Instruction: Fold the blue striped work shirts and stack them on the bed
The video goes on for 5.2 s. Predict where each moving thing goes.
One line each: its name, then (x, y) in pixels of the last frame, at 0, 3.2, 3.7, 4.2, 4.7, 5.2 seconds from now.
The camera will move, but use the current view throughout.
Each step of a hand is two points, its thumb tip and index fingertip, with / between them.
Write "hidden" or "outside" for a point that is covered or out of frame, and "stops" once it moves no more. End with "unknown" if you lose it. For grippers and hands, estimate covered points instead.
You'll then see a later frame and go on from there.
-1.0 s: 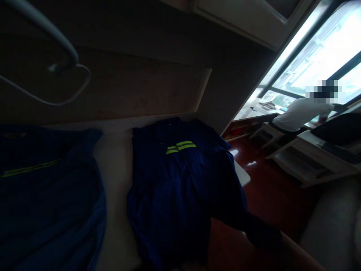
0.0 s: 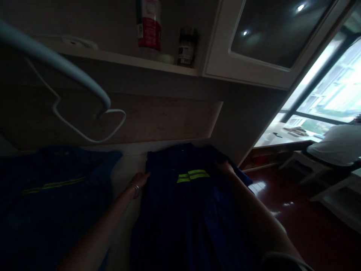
navy work shirt with reflective stripe: (192, 211) (36, 218) (9, 254) (20, 235) (55, 205) (43, 218)
left hand: (151, 172)/(149, 178) outside outside (53, 185)/(49, 185) (69, 155)/(66, 147) (67, 181)/(71, 173)
right hand: (216, 161)/(224, 161) (100, 159)/(101, 147) (130, 162)/(129, 156) (94, 219)/(79, 218) (84, 244)/(89, 236) (84, 238)/(84, 235)

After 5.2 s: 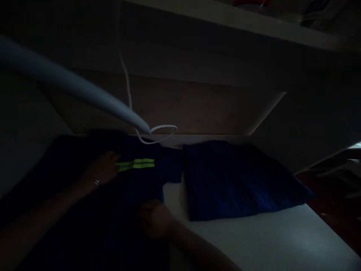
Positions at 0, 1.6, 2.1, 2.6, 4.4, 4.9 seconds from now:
navy work shirt with reflective stripe: (113, 207) (115, 185) stops
navy work shirt with wide reflective stripe: (237, 181) (237, 181) (237, 181) (231, 187) (262, 256) (259, 253)
left hand: (117, 168)/(119, 160) (143, 155)/(137, 147) (123, 160)/(128, 155) (196, 173)/(191, 168) outside (199, 202)/(195, 197)
right hand: (140, 226)/(139, 222) outside unknown

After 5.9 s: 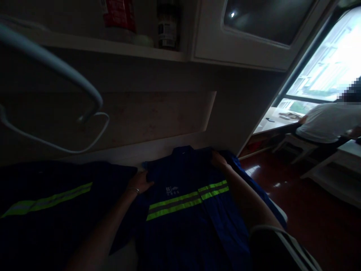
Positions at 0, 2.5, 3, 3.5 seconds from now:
navy work shirt with wide reflective stripe: (192, 222) hidden outside (29, 259)
right hand: (212, 159)/(211, 152) (52, 205)/(63, 209) (89, 153)/(95, 153) (112, 195)/(115, 182)

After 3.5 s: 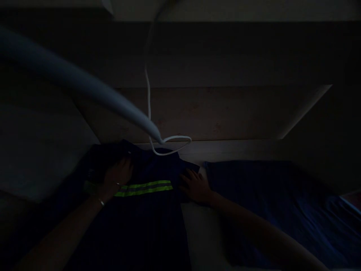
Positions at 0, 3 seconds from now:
navy work shirt with wide reflective stripe: (135, 222) (182, 247)
left hand: (129, 166)/(129, 159) outside
right hand: (180, 187)/(180, 174) outside

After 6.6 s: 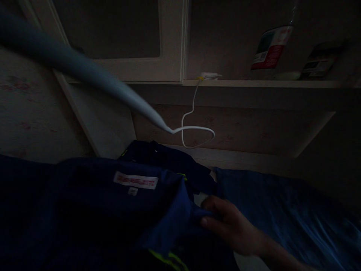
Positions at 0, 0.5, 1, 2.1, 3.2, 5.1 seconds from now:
navy striped work shirt with round logo: (113, 222) (141, 201) (155, 190) (200, 166) stops
lighter blue work shirt with thin stripe: (288, 215) (288, 215) (288, 215) (270, 217) outside outside
right hand: (198, 221)/(199, 221) (188, 151)/(188, 153) (183, 155)/(183, 152) (317, 201)/(321, 204) outside (318, 223)/(304, 219)

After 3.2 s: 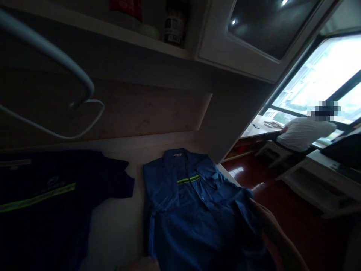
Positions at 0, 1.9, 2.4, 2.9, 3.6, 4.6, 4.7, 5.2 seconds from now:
lighter blue work shirt with thin stripe: (197, 215) outside hidden outside outside outside outside outside
right hand: (247, 197)/(246, 201) (193, 183)/(187, 184) outside (78, 257)/outside (58, 224)/(29, 218) (102, 201)/(110, 198) (100, 201)/(107, 204) (128, 171)/(132, 172)

